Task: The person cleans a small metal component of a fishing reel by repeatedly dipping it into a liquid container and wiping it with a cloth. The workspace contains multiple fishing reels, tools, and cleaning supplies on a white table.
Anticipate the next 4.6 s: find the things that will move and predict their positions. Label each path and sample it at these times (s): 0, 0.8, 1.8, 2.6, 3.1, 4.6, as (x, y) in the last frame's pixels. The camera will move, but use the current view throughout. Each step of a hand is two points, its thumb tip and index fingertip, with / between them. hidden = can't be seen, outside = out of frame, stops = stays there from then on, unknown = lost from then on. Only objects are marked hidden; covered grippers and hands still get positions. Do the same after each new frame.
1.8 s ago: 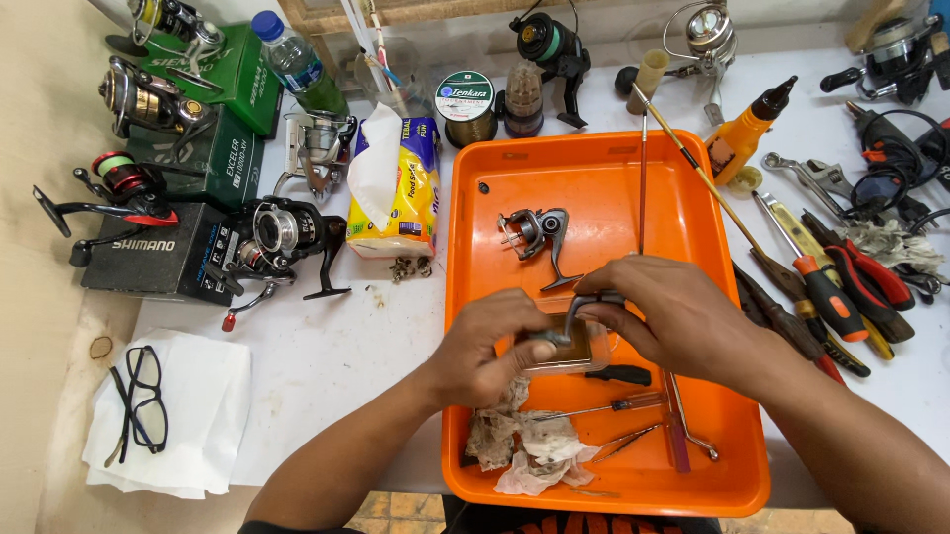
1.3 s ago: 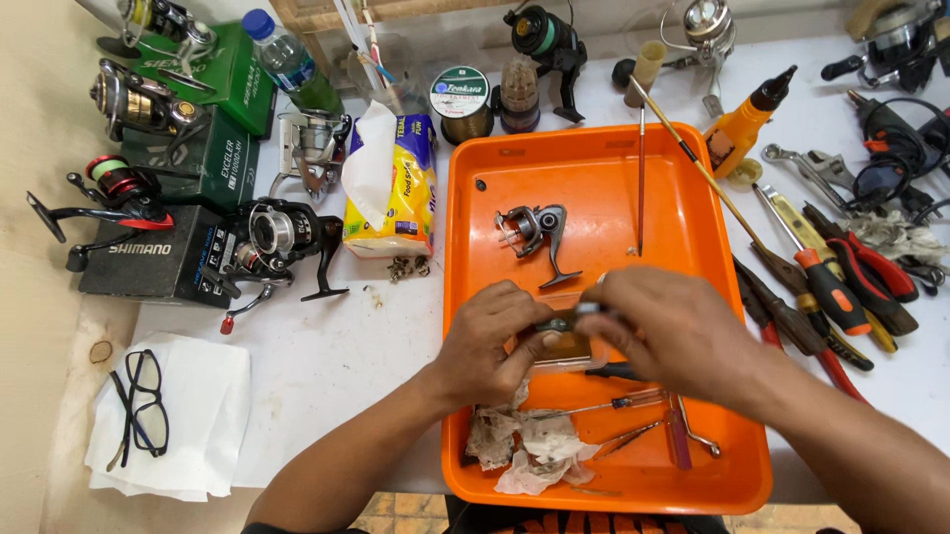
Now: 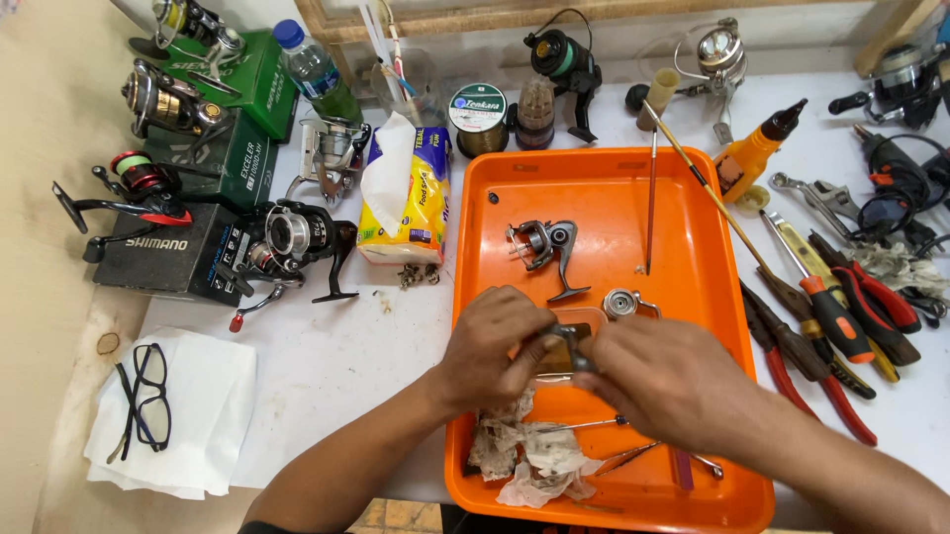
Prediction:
grey metal reel handle: (570, 347) (571, 351) (582, 334) (578, 329) (559, 347) (561, 330)
left hand: (561, 336)/(560, 327) (554, 339)/(554, 332) (567, 368)/(564, 357) (568, 354)/(565, 348) (555, 334)/(553, 324) (541, 314)/(538, 309)
right hand: (577, 378)/(592, 367) (575, 388)/(595, 370) (613, 304)/(570, 268) (626, 304)/(589, 293) (564, 384)/(583, 374) (589, 370)/(595, 339)

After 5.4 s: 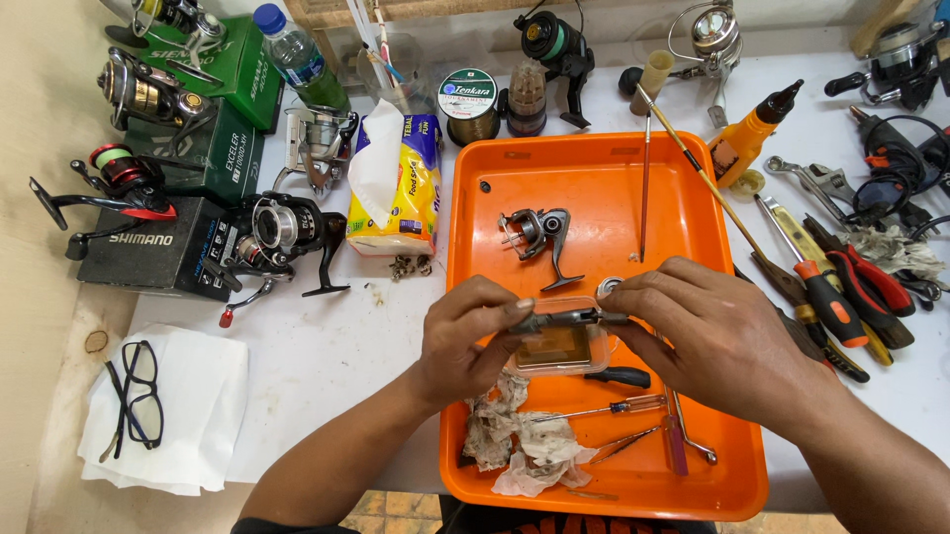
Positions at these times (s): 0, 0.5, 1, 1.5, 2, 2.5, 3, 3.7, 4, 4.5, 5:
grey metal reel handle: (567, 317) (566, 345) (561, 331) (578, 342) (569, 355) (576, 360) (569, 360) (579, 357) (584, 355) (587, 349) (594, 341)
crumpled stained wiping cloth: (524, 441) (524, 441) (524, 441) (524, 441) (524, 441) (524, 441) (524, 441) (524, 441) (524, 441) (537, 455) (535, 450)
left hand: (528, 327)/(528, 308) (530, 317)/(542, 313) (535, 311)/(540, 302) (532, 319)/(542, 288) (534, 313)/(560, 291) (543, 319)/(567, 309) (541, 319)/(567, 310) (523, 305)/(550, 289) (535, 313)/(543, 290) (559, 461)/(564, 405) (581, 478)/(549, 447)
right hand: (605, 324)/(608, 306) (577, 382)/(580, 357) (577, 370)/(579, 341) (589, 342)/(589, 326) (587, 355)/(588, 335) (630, 355)/(609, 322) (628, 362)/(618, 362) (591, 374)/(604, 360) (594, 371)/(606, 353) (597, 357)/(603, 336) (608, 343)/(612, 336)

